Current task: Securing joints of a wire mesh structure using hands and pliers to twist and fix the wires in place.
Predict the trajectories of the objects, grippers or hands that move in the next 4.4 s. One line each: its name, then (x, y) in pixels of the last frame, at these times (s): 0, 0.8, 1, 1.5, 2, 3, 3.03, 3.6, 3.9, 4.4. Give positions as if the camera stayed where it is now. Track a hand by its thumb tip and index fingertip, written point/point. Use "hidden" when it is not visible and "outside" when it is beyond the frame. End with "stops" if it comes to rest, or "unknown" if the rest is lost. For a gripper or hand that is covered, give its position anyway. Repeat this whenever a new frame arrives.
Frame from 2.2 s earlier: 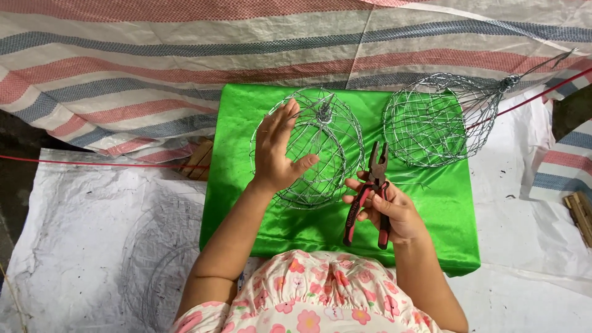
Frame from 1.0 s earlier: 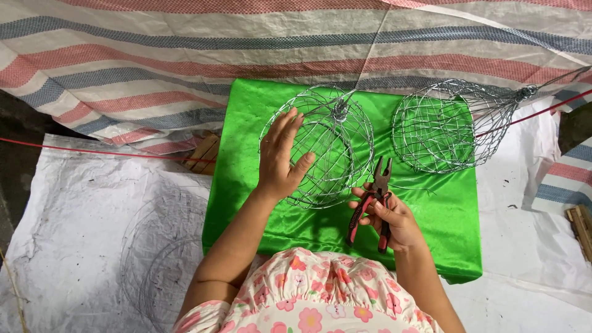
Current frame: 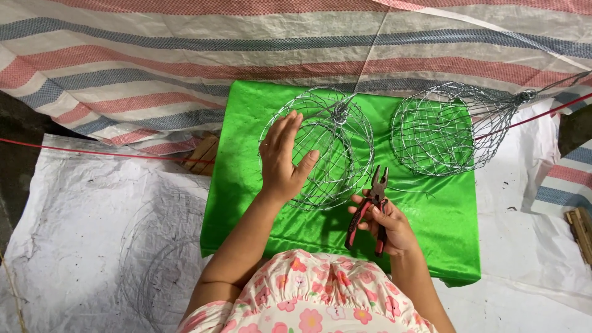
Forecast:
red-and-black handled pliers: (375, 199) (381, 198) (379, 200) (385, 201) (375, 204) (418, 199) (419, 199) (422, 194) (424, 191) (439, 196)
wire mesh basket with hook: (317, 148) (317, 148) (318, 148) (320, 144) (329, 142) (365, 157) (365, 157) (369, 158) (369, 158) (381, 162)
left hand: (318, 150)/(301, 114) (323, 161)/(316, 153) (319, 157)/(323, 153) (317, 173)/(307, 158) (323, 156)/(321, 157) (324, 156)/(330, 150) (326, 158)/(331, 152) (347, 155)/(346, 156) (341, 154)/(347, 155) (354, 177)/(360, 171)
right hand: (374, 210)/(366, 191) (379, 208)/(373, 188) (378, 210)/(370, 191) (385, 217)/(374, 193) (371, 220)/(362, 196) (410, 208)/(409, 186) (410, 208)/(409, 186) (417, 204)/(413, 182) (419, 199)/(414, 180) (433, 203)/(432, 188)

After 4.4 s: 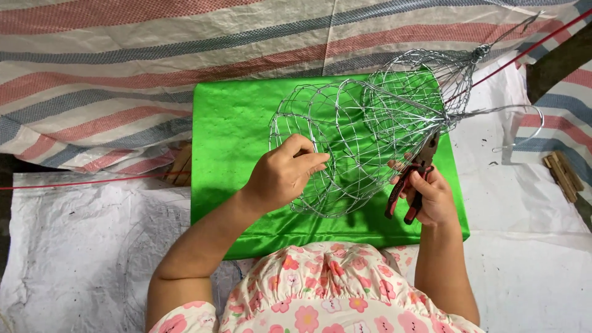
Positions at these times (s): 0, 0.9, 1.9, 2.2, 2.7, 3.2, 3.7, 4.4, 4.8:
red-and-black handled pliers: (419, 166) (420, 222) (419, 214) (417, 213) (422, 208) (386, 208) (380, 202) (384, 201) (375, 194)
wire mesh basket with hook: (347, 143) (364, 144) (363, 146) (364, 145) (353, 140) (346, 141) (344, 139) (331, 136) (332, 137)
left hand: (323, 163)/(328, 157) (361, 198)/(379, 177) (362, 200)/(380, 183) (367, 199)/(377, 187) (353, 183)/(354, 180) (355, 191)/(341, 187) (354, 188)/(337, 188) (335, 177)/(321, 183) (337, 179)/(325, 185)
right hand: (414, 174)/(411, 158) (419, 242)/(412, 240) (421, 237)/(423, 221) (419, 232)/(426, 215) (424, 230)/(424, 211) (386, 229)/(384, 205) (386, 211)/(386, 193) (385, 219)/(382, 195) (374, 214)/(373, 189)

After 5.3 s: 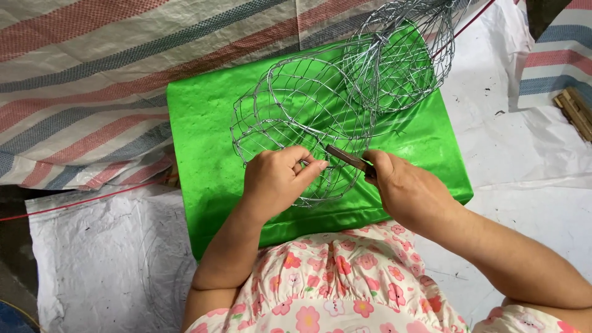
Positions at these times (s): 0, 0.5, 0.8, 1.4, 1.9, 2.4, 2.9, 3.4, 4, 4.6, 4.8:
red-and-black handled pliers: (364, 166) (364, 179) (354, 180) (361, 183) (365, 182) (366, 188) (376, 187) (360, 190) (387, 180) (382, 183) (383, 183)
wire mesh basket with hook: (310, 118) (282, 117) (279, 118) (275, 127) (277, 128) (277, 127) (300, 134) (304, 126) (329, 125) stops
left hand: (317, 163)/(309, 169) (281, 169)/(279, 152) (280, 170)/(279, 151) (266, 170)/(263, 152) (251, 156)/(257, 153) (258, 163)/(269, 172) (258, 127)/(266, 139) (303, 166)/(291, 161) (346, 178)/(338, 171) stops
right hand: (370, 176)/(370, 159) (362, 198)/(353, 181) (354, 198)/(345, 182) (361, 197)/(351, 182) (363, 199)/(352, 181) (367, 206)/(353, 188) (375, 204)/(359, 181) (359, 207)/(345, 189) (394, 202)/(396, 186) (384, 205)/(383, 185) (384, 206)/(381, 185)

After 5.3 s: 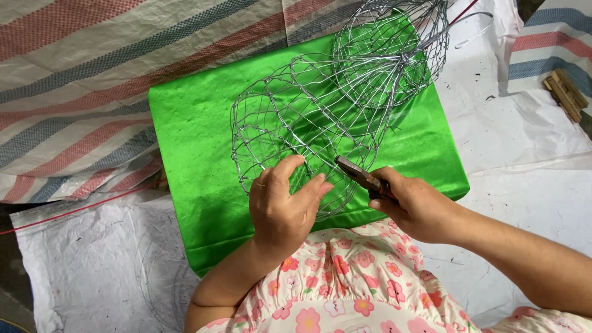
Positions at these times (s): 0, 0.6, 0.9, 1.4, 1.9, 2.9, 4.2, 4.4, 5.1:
left hand: (330, 180)/(321, 177) (330, 182)/(320, 180) (332, 183)/(321, 180) (329, 187)/(319, 184) (329, 188)/(320, 186) (324, 189)/(316, 189) (324, 189)/(316, 189) (318, 191)/(310, 190) (317, 192)/(311, 189)
right hand: (374, 205)/(371, 182) (375, 206)/(374, 184) (374, 204)/(372, 179) (378, 208)/(373, 187) (375, 206)/(372, 183) (367, 207)/(364, 188) (375, 192)/(377, 172) (371, 198)/(372, 178) (366, 195)/(368, 173)

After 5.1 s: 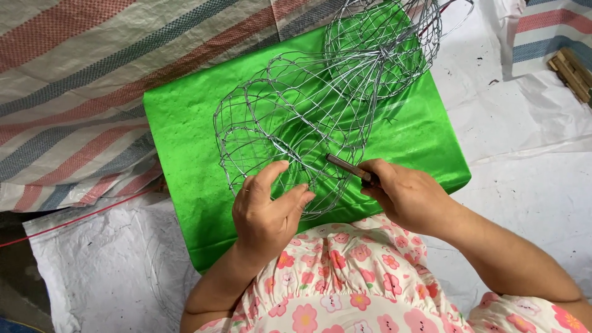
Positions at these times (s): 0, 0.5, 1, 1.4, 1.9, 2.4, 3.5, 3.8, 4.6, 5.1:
red-and-black handled pliers: (365, 176) (374, 173) (345, 166) (336, 164) (334, 167) (330, 166) (336, 182) (338, 177) (343, 174) (343, 174)
wire mesh basket with hook: (297, 123) (285, 120) (290, 116) (282, 117) (281, 121) (277, 119) (280, 109) stops
left hand: (312, 190)/(305, 187) (289, 178)/(280, 178) (273, 168)/(264, 149) (286, 167)/(273, 168) (278, 165)/(267, 168) (283, 161)/(269, 156) (302, 148)/(292, 156) (305, 150)/(295, 159) (309, 153)/(298, 166) (309, 152)/(295, 167)
right hand: (364, 190)/(364, 168) (377, 193)/(371, 168) (347, 178)/(337, 145) (343, 179)/(330, 151) (344, 179)/(334, 155) (341, 177)/(331, 156) (340, 192)/(335, 173) (340, 189)/(339, 170) (348, 191)/(348, 167) (345, 185)/(350, 160)

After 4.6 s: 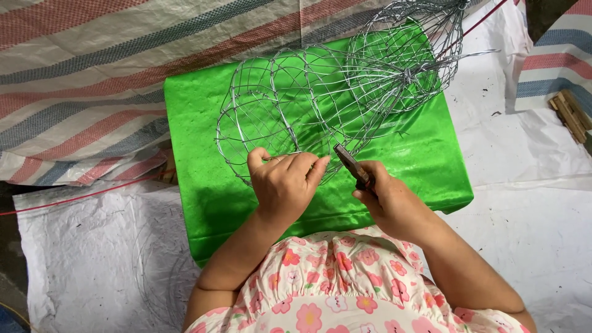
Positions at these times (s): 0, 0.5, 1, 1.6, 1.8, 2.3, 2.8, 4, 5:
red-and-black handled pliers: (360, 174) (357, 176) (365, 172) (339, 180) (335, 181) stops
wire mesh basket with hook: (305, 110) (303, 110) (277, 105) (268, 104) (270, 103) (299, 124) (302, 116) (305, 119) (303, 127)
left hand: (326, 153)/(314, 164) (324, 152)/(310, 165) (292, 133)/(276, 144) (282, 129)/(273, 132) (273, 128)/(267, 131) (274, 134)/(269, 134) (269, 140)/(257, 130) (246, 123)/(249, 110) (297, 155)/(315, 142)
right hand: (356, 195)/(358, 172) (352, 189)/(360, 166) (371, 190)/(374, 166) (346, 193)/(339, 168) (344, 196)/(337, 169) (348, 180)/(349, 165) (382, 149)/(380, 139) (347, 159)/(353, 148) (333, 172)/(348, 172)

